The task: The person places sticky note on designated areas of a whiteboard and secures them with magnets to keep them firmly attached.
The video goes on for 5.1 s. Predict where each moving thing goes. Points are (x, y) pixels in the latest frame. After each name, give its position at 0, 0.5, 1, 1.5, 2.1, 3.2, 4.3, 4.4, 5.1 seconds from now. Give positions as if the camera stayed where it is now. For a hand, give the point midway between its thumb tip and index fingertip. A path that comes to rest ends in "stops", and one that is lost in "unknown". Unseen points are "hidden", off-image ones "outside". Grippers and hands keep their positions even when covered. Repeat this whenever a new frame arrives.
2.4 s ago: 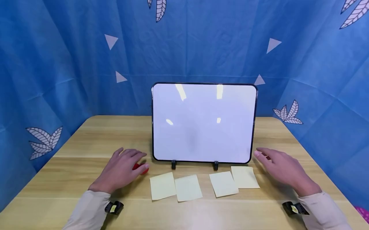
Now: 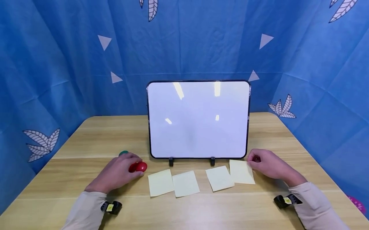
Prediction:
yellow sticky note: (242, 172) (242, 168) (242, 165) (241, 162) (241, 155) (234, 137) (231, 132) (231, 132) (235, 130)
round red magnet: (141, 167) (142, 167) (141, 167) (142, 166) (142, 161) (143, 159) (160, 154) (161, 153) (184, 145)
left hand: (140, 169) (140, 170) (139, 169) (139, 167) (141, 164) (143, 160) (159, 154) (160, 154) (182, 147)
right hand: (247, 163) (248, 160) (247, 157) (246, 153) (245, 146) (240, 128) (239, 123) (239, 123) (243, 122)

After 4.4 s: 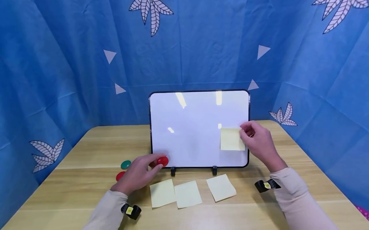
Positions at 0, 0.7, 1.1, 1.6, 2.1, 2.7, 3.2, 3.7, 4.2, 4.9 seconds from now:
yellow sticky note: (232, 139) (236, 137) (235, 137) (235, 137) (235, 135) (235, 136) (236, 136) (237, 137) stops
round red magnet: (163, 161) (185, 152) (191, 150) (205, 146) (215, 141) (220, 136) (226, 132) (230, 129) (233, 127) (234, 126)
left hand: (162, 162) (184, 155) (191, 151) (204, 146) (214, 140) (219, 134) (225, 130) (229, 128) (231, 126) (231, 125)

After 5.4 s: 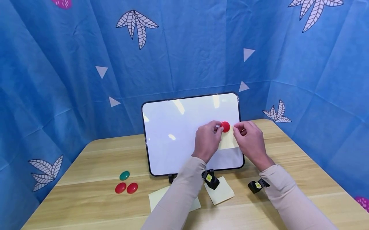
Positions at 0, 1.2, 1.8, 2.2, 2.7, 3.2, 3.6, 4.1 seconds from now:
left hand: (221, 126) (218, 130) (213, 139) (207, 150) (195, 157) (188, 164) (187, 166) (179, 169)
right hand: (233, 128) (234, 128) (233, 130) (231, 130) (223, 137) (217, 146) (215, 156) (214, 166)

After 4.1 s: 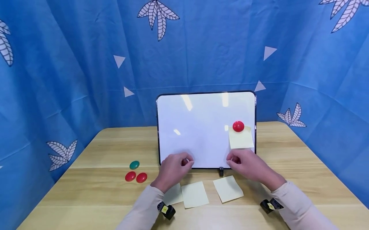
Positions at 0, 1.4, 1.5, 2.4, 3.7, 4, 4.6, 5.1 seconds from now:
left hand: (191, 164) (175, 166) (173, 167) (164, 166) (141, 168) (140, 170) (141, 174) (142, 176)
right hand: (226, 164) (228, 174) (227, 175) (228, 180) stops

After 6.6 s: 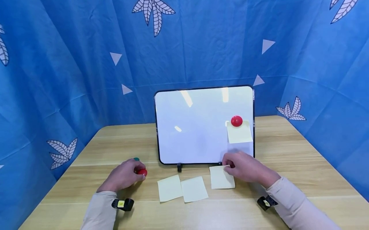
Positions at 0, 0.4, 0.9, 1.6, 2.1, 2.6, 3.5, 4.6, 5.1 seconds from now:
yellow sticky note: (222, 177) (221, 175) (221, 173) (221, 171) (221, 170) (221, 170) (220, 166) stops
round red magnet: (142, 172) (142, 172) (144, 171) (147, 169) (150, 166) (152, 164) (159, 161) (170, 156) (172, 152)
left hand: (141, 175) (142, 174) (143, 173) (147, 171) (151, 168) (152, 166) (159, 164) (170, 160) (172, 157)
right hand: (222, 170) (221, 168) (221, 166) (222, 163) (221, 162) (221, 162) (220, 159) stops

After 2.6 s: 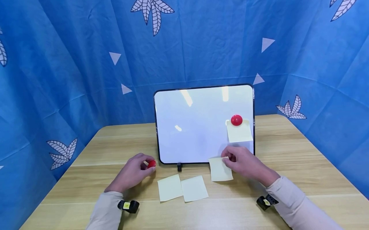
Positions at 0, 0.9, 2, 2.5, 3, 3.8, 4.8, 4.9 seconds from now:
yellow sticky note: (221, 169) (220, 165) (220, 164) (221, 163) (221, 162) (217, 155) (214, 150) (214, 150)
round red magnet: (152, 164) (159, 161) (169, 155) (172, 152) (175, 150) (179, 147) stops
left hand: (152, 166) (159, 164) (170, 160) (172, 157) (175, 155) (179, 152) stops
right hand: (221, 161) (220, 158) (221, 156) (222, 155) (222, 154) (219, 148) (215, 143) (215, 142)

